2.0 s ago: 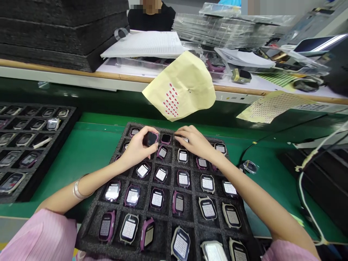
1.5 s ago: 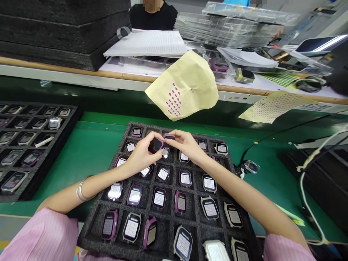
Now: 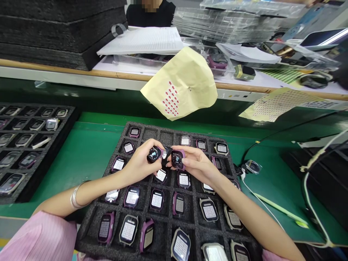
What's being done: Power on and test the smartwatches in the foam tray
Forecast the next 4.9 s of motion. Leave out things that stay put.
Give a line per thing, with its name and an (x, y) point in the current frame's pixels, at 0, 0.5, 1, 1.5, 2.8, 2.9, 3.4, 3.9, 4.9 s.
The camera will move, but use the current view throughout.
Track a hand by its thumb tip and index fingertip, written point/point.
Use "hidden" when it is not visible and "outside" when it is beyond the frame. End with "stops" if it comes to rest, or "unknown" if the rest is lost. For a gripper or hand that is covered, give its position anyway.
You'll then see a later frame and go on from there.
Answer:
left hand: (162, 161)/(163, 152) (159, 161)/(163, 154) (161, 162)/(163, 155) (161, 161)/(162, 153) (157, 157)/(163, 139) (158, 158)/(164, 141) (162, 158)/(160, 148) (158, 156)/(161, 146) (159, 163)/(161, 153)
right hand: (181, 160)/(172, 147) (180, 161)/(173, 148) (178, 160)/(173, 147) (178, 162)/(173, 149) (182, 155)/(177, 140) (181, 155)/(177, 140) (175, 166)/(174, 139) stops

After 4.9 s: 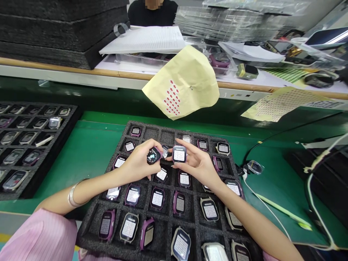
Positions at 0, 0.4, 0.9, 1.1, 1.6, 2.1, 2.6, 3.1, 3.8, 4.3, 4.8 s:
purple smartwatch: (153, 155) (154, 152) (152, 149) (152, 151) (157, 146) (159, 149) (159, 153) (171, 166) (175, 173) (174, 177) (175, 179)
left hand: (160, 162)/(162, 152) (160, 160)/(165, 149) (160, 157)/(163, 145) (162, 158)/(163, 146) (158, 150)/(164, 137) (160, 156)/(166, 140) (169, 164)/(167, 138) (177, 184)/(175, 156) (177, 192)/(180, 159) (176, 195)/(178, 165) (177, 200)/(178, 166)
right hand: (176, 164)/(175, 138) (176, 164)/(175, 139) (175, 164)/(174, 139) (175, 164)/(174, 139) (177, 161)/(177, 138) (180, 158)/(177, 139) (178, 159)/(174, 142) (177, 173)/(170, 154) (182, 180)/(169, 160) (183, 188)/(169, 163) (184, 189)/(170, 162)

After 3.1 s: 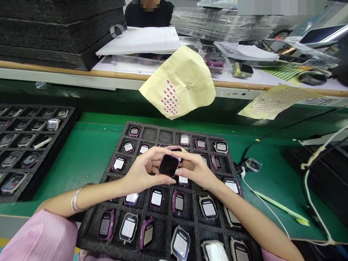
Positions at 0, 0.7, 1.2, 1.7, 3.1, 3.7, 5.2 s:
purple smartwatch: (169, 165) (172, 171) (172, 176) (173, 177) (167, 166) (162, 158) (173, 178)
left hand: (175, 183)/(172, 155) (175, 190)/(177, 158) (174, 194)/(176, 164) (175, 198)/(175, 165) (174, 182)/(168, 155) (165, 168)/(166, 148) (175, 199)/(182, 167)
right hand: (175, 171)/(167, 153) (179, 178)/(166, 159) (181, 186)/(166, 162) (181, 187)/(168, 161) (179, 169)/(166, 153) (179, 148)/(174, 135) (182, 191)/(167, 166)

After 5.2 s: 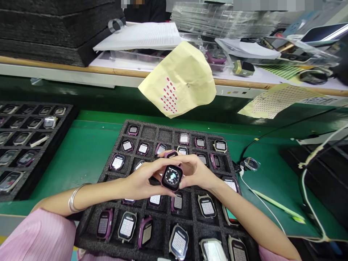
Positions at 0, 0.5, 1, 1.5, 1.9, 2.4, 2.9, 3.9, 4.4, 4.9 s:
purple smartwatch: (172, 177) (172, 180) (171, 180) (171, 179) (172, 180) (172, 182) (164, 160) (160, 155) (159, 156) (156, 153)
left hand: (174, 198)/(181, 166) (175, 199)/(180, 171) (175, 200)/(179, 170) (175, 199)/(179, 169) (175, 200)/(180, 172) (176, 201)/(181, 172) (173, 177)/(169, 152) (165, 158)/(165, 148) (164, 160)/(165, 149) (161, 150)/(161, 146)
right hand: (181, 190)/(166, 165) (181, 194)/(167, 165) (180, 193)/(168, 164) (180, 193)/(168, 165) (182, 195)/(167, 166) (181, 194)/(167, 167) (177, 162)/(168, 141) (180, 145)/(173, 137) (181, 144)/(173, 139) (177, 151)/(172, 141)

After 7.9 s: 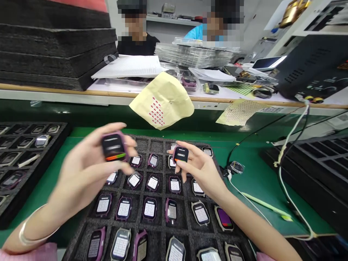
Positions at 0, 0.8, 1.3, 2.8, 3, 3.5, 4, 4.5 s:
purple smartwatch: hidden (151, 163) (149, 162) (143, 134) (144, 141) (141, 144) stops
purple smartwatch: (174, 146) (174, 146) (174, 146) hidden hidden (173, 147) (174, 150) (171, 157)
purple smartwatch: (181, 155) (175, 164) (174, 163) (159, 141) (159, 145) stops
purple smartwatch: (125, 142) (125, 142) (125, 142) (125, 142) (125, 142) (125, 142) (127, 143) (130, 134)
right hand: (179, 160)/(178, 140) (177, 165)/(173, 152) (178, 170)/(172, 150) (159, 148)/(157, 137) (162, 150)/(157, 139) (173, 152)/(171, 145) (172, 157)/(170, 143) (167, 166)/(168, 147)

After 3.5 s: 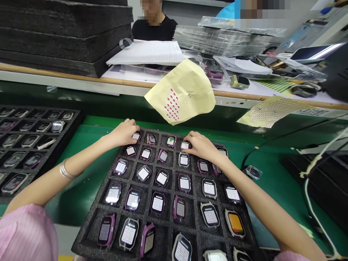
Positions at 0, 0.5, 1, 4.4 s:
purple smartwatch: (185, 145) (190, 150) (187, 157) (198, 154)
purple smartwatch: (136, 136) (139, 137) (146, 129) (148, 140)
left hand: (137, 139)/(140, 134) (141, 141)/(142, 133) (143, 123)/(146, 125) (146, 150)/(145, 120)
right hand: (184, 150)/(183, 142) (188, 157)/(186, 141) (182, 166)/(184, 146) (197, 158)/(196, 140)

